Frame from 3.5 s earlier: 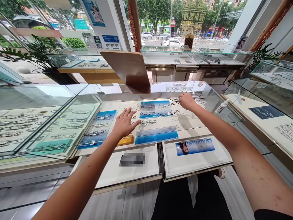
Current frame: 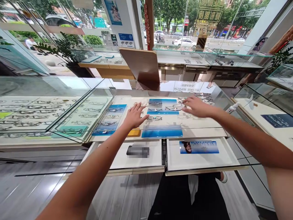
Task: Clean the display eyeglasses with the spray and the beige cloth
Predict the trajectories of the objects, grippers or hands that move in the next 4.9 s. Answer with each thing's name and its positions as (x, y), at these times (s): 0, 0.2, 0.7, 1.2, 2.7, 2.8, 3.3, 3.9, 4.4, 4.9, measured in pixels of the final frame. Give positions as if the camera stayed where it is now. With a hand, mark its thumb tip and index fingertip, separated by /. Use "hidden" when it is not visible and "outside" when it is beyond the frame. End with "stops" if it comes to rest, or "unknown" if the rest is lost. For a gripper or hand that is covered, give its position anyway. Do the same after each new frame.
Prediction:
thin dark-framed eyeglasses: (182, 102) (183, 93) (185, 91) (184, 94) stops
dark eyeglasses with tag: (155, 110) (155, 110) (155, 110) (155, 110) (154, 111) (153, 110) (156, 134) (162, 104) (161, 99) (162, 100)
left hand: (149, 114)/(146, 107) (148, 114)/(146, 107) (148, 114)/(145, 107) (148, 114)/(146, 107) (144, 112)/(137, 104) (144, 112)/(137, 105) (146, 111)/(140, 104) (130, 108)/(126, 103) stops
right hand: (180, 116)/(179, 115) (183, 93)/(183, 97) (184, 90)/(184, 94) (184, 92)/(186, 97) (156, 112)/(154, 111) (155, 112)/(154, 112) (161, 136)/(161, 133) (168, 104)/(167, 107) (168, 100)/(167, 103) (168, 103)/(167, 103)

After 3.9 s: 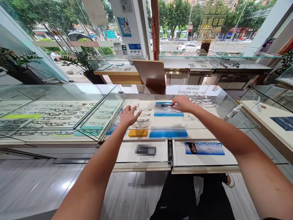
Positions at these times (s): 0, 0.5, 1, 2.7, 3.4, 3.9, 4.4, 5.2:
beige cloth: (134, 109) (134, 109) (134, 109) (134, 109) (134, 113) (135, 111) (136, 112) (199, 119)
thin metal eyeglasses: hidden hidden hidden (162, 113) (172, 105) (169, 98) (172, 99) (172, 99)
left hand: (140, 110)/(136, 106) (140, 111)/(136, 107) (140, 111)/(136, 106) (139, 112)/(135, 107) (139, 112)/(140, 108) (139, 112)/(139, 109) (139, 112)/(139, 110) (197, 120)/(194, 120)
right hand: (173, 106)/(173, 109) (173, 103)/(172, 105) (173, 105)/(173, 106) (158, 119)/(158, 116) (168, 107)/(170, 110) (166, 96)/(171, 101) (189, 111)/(189, 109) (205, 117)/(206, 112)

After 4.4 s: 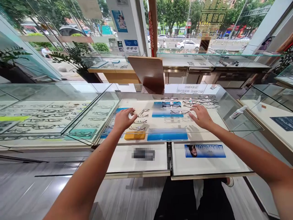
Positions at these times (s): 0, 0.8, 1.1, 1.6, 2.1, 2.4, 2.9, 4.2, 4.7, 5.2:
beige cloth: (132, 115) (201, 122) stops
dark oval-rimmed eyeglasses: (137, 129) (137, 129) (137, 129) (137, 129) (139, 128) (140, 127) (141, 127) (153, 106) (154, 105) (150, 108)
left hand: (136, 114)/(136, 111) (199, 122)/(196, 122) (191, 138)/(189, 135) (135, 133)/(135, 135) (137, 129)/(140, 127) (139, 128)/(141, 126) (138, 128)/(141, 127) (149, 107)/(150, 109) (151, 108)/(151, 108) (150, 117)/(147, 119)
right hand: (190, 113)/(190, 111) (207, 119)/(208, 113) (207, 119)/(210, 113) (159, 134)/(158, 120) (158, 135)/(155, 119) (157, 135)/(154, 119) (158, 134)/(155, 119) (162, 130)/(159, 120) stops

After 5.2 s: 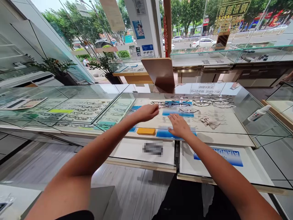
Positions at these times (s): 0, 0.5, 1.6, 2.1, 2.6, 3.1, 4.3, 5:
dark wire-rimmed eyeglasses: hidden (152, 115) (153, 113) (154, 112) (145, 140) (152, 106) (162, 97) (161, 98)
left hand: (158, 113)/(156, 115) (152, 118)/(152, 119) (156, 115)/(154, 112) (152, 116)/(155, 113) (140, 139)/(146, 138) (148, 107)/(152, 105) (160, 99)/(162, 98) (138, 141)/(132, 142)

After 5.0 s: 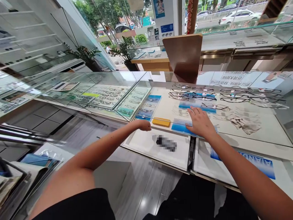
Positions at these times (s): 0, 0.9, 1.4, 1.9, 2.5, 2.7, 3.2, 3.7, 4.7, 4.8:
reddish thin-framed eyeglasses: hidden (145, 113) (146, 110) (143, 121) (151, 96) (155, 93) stops
left hand: (153, 131)/(148, 131) (144, 114)/(147, 113) (145, 112)/(146, 112) (139, 123)/(143, 123) (147, 99)/(151, 100) (153, 94)/(156, 96) (156, 93)/(158, 95) (156, 93)/(158, 94) (155, 94)/(155, 92) (155, 94)/(155, 92)

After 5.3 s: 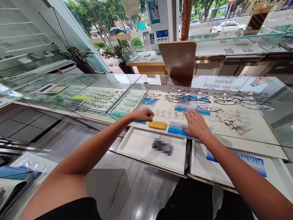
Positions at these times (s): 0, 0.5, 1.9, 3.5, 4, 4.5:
slim metal-framed eyeglasses: hidden hidden (146, 106) hidden hidden (157, 89)
left hand: (150, 120)/(145, 119) (147, 124)/(147, 124) (144, 109)/(147, 108) unknown

